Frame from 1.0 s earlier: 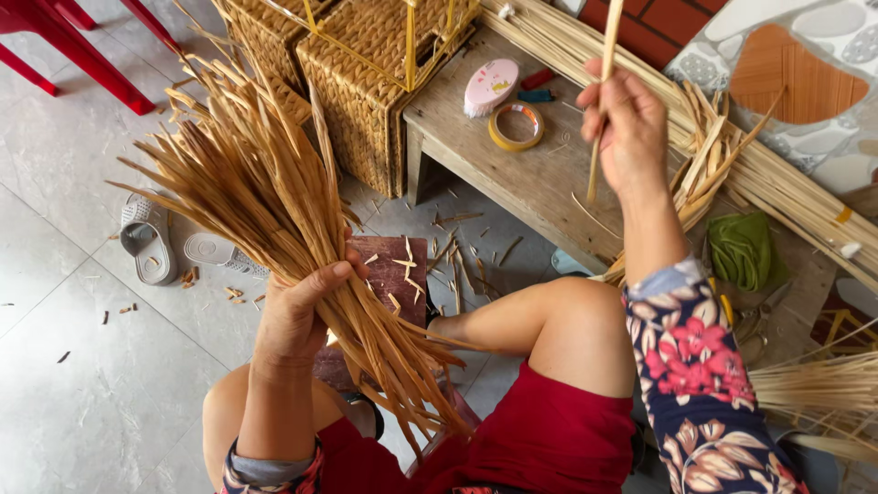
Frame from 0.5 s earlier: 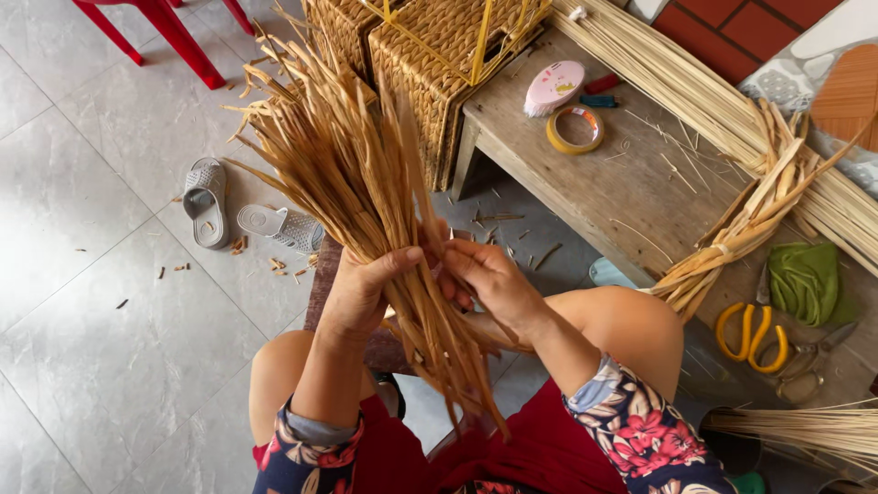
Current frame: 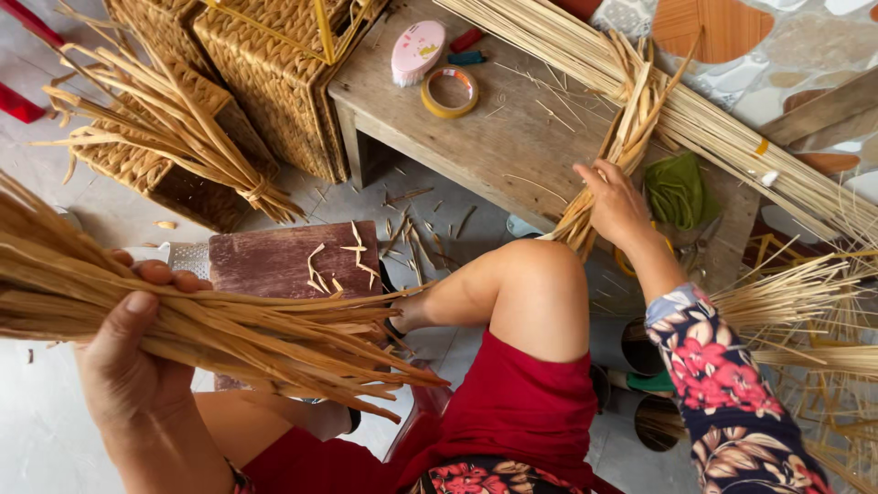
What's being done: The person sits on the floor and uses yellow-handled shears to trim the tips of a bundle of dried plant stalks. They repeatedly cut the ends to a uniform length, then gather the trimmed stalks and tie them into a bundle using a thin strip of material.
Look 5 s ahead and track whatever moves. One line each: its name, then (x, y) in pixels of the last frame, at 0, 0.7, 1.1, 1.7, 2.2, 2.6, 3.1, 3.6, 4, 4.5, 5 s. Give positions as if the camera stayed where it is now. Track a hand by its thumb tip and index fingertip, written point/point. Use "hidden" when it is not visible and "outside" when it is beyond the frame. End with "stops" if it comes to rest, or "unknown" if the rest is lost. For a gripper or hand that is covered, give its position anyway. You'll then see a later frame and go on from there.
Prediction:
large bundle of dried brown stalks: (144, 313) (208, 264) (247, 260) (226, 258) (251, 260) (239, 265) (249, 264) (273, 262) (275, 262) (280, 268) (291, 264)
small bundle of pale dried stalks: (620, 154) (478, 52) (188, 254) (148, 232) (223, 225) (266, 205) (182, 227) (233, 225) (243, 223) (254, 227) (262, 229)
thin dried tying strip: hidden hidden hidden hidden hidden hidden hidden (326, 233) (331, 247) (341, 242) (345, 199)
left hand: (158, 299)/(138, 273) (247, 262)/(244, 233) (297, 265)/(292, 234) (259, 253)/(258, 221) (300, 258)/(293, 233) (280, 251)/(275, 238) (292, 259)/(283, 233) (327, 271)/(320, 242) (327, 267)/(319, 242) (322, 274)/(317, 238) (332, 270)/(327, 235)
right hand: (597, 202)/(572, 169) (469, 138)/(475, 107) (302, 249)/(298, 194) (380, 324)/(363, 328) (327, 290)/(316, 237) (341, 248)/(350, 220) (328, 277)/(323, 247) (335, 242)/(335, 231) (346, 235)/(345, 226) (350, 231)/(347, 227) (360, 215)/(354, 211)

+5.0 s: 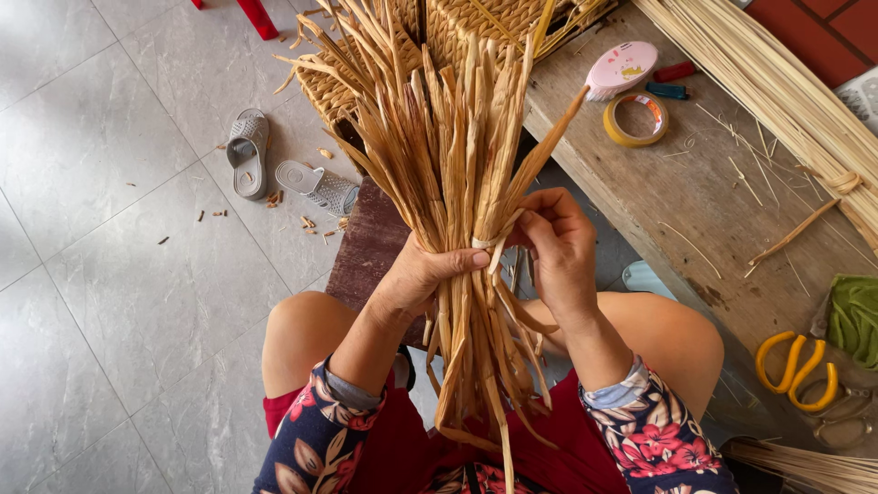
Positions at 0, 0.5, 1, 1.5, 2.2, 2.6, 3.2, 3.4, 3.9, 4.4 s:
large bundle of dried brown stalks: (446, 233) (450, 240) (455, 243) (448, 233) (475, 242) (437, 212) outside (254, 375) (329, 361) (316, 386)
thin dried tying strip: (516, 195) (518, 193) (558, 199) (520, 181) (524, 216) (518, 204) (272, 357) (365, 431) (386, 421) (410, 345)
left hand: (480, 253)/(484, 220) (480, 259)/(485, 221) (489, 267)/(493, 234) (477, 247)/(480, 218) (497, 251)/(498, 230) (466, 213)/(464, 190) (108, 266)/(81, 260) (322, 337)/(319, 314) (388, 336)/(368, 305) (387, 355)/(387, 327)
right hand: (523, 214)/(519, 209) (530, 213)/(526, 201) (629, 171)/(624, 170) (629, 182)/(625, 185) (506, 221)/(505, 215) (527, 214)/(522, 203) (296, 372)/(283, 368) (370, 428)/(347, 420) (396, 409)/(378, 405) (403, 364)/(401, 352)

